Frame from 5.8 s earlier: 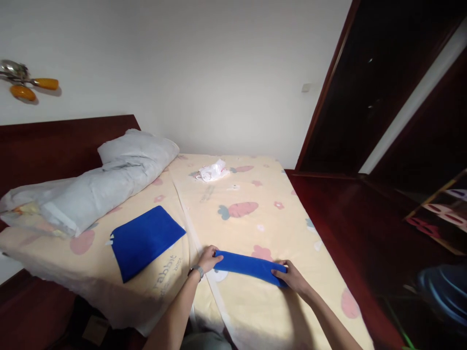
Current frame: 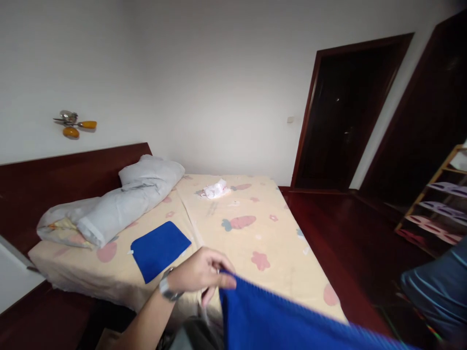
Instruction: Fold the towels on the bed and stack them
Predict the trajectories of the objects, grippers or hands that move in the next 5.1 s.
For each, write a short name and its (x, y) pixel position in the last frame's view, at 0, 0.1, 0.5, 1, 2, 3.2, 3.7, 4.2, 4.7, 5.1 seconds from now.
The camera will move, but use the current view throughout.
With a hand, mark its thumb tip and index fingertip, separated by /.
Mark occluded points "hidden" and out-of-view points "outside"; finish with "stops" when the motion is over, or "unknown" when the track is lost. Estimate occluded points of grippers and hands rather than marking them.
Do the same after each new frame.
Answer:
blue towel: (285, 323) (305, 290) (261, 176) (253, 232) (252, 252) (253, 255) (252, 254) (253, 248) (252, 248) (252, 255)
left hand: (235, 286)/(234, 284) (240, 239)/(237, 241) (236, 129)/(234, 131) (233, 253)/(237, 255) (229, 280)/(223, 283) (224, 284)/(224, 286) (238, 305)/(240, 292) (229, 283)/(234, 281) (225, 276)/(226, 270) (222, 282)/(225, 275)

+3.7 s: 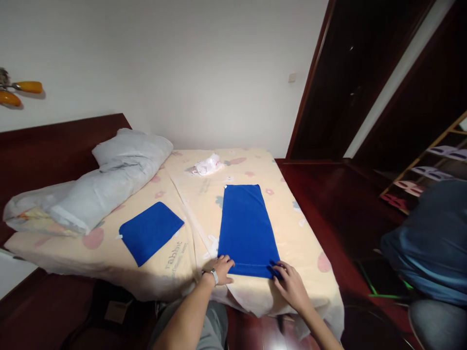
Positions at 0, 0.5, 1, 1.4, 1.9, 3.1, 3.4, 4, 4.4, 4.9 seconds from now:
left hand: (233, 280)/(235, 268) (224, 261)/(228, 258) (219, 254)/(220, 248) (216, 260)/(219, 253) (227, 272)/(232, 262) (222, 246)/(220, 254) (221, 244)/(220, 245) (225, 272)/(228, 263) (222, 259)/(225, 253) (226, 249)/(222, 254)
right hand: (276, 276)/(272, 266) (280, 263)/(276, 263) (277, 255)/(276, 257) (279, 265)/(278, 264) (278, 277)/(271, 264) (276, 249)/(276, 252) (273, 248)/(277, 258) (285, 276)/(282, 267) (283, 260)/(280, 259) (276, 249)/(280, 255)

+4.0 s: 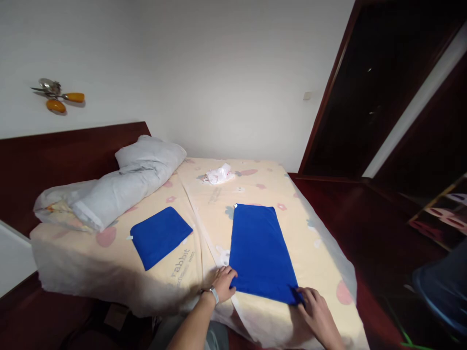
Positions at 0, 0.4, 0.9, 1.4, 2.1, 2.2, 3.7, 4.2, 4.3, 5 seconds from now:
blue towel: (261, 254) (261, 247) (260, 244) (260, 254) (261, 245) (260, 245) (260, 255) (259, 244) (260, 245) (263, 260)
left hand: (233, 287)/(237, 279) (230, 273)/(233, 267) (235, 263)/(230, 267) (230, 270)/(227, 269) (231, 260)/(231, 258) (232, 259)/(230, 256) (232, 285)/(239, 274) (231, 254)/(228, 251) (233, 255)/(228, 252) (233, 268)/(231, 265)
right hand: (299, 303)/(296, 292) (297, 284)/(294, 282) (289, 270)/(293, 277) (295, 286)/(300, 292) (293, 273)/(292, 275) (292, 270)/(292, 272) (294, 297)/(288, 282) (289, 263)/(291, 264) (287, 264)/(291, 265) (299, 288)/(302, 285)

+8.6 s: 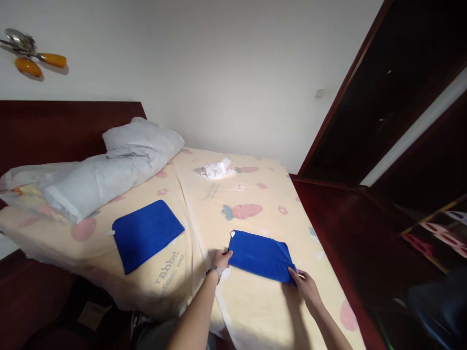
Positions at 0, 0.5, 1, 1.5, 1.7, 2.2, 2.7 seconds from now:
blue towel: (260, 257) (260, 272) (262, 274) (262, 263) (262, 260) (262, 262) (259, 270)
left hand: (232, 251)/(230, 255) (231, 272)/(230, 264) (230, 289)/(237, 268) (230, 260)/(228, 257) (232, 253)/(230, 259) (232, 252)/(229, 254) (228, 274)/(236, 258)
right hand: (288, 266)/(291, 272) (296, 293)/(298, 284) (291, 309)/(288, 282) (298, 280)/(295, 279) (295, 269)/(294, 276) (292, 269)/(293, 279) (294, 296)/(288, 277)

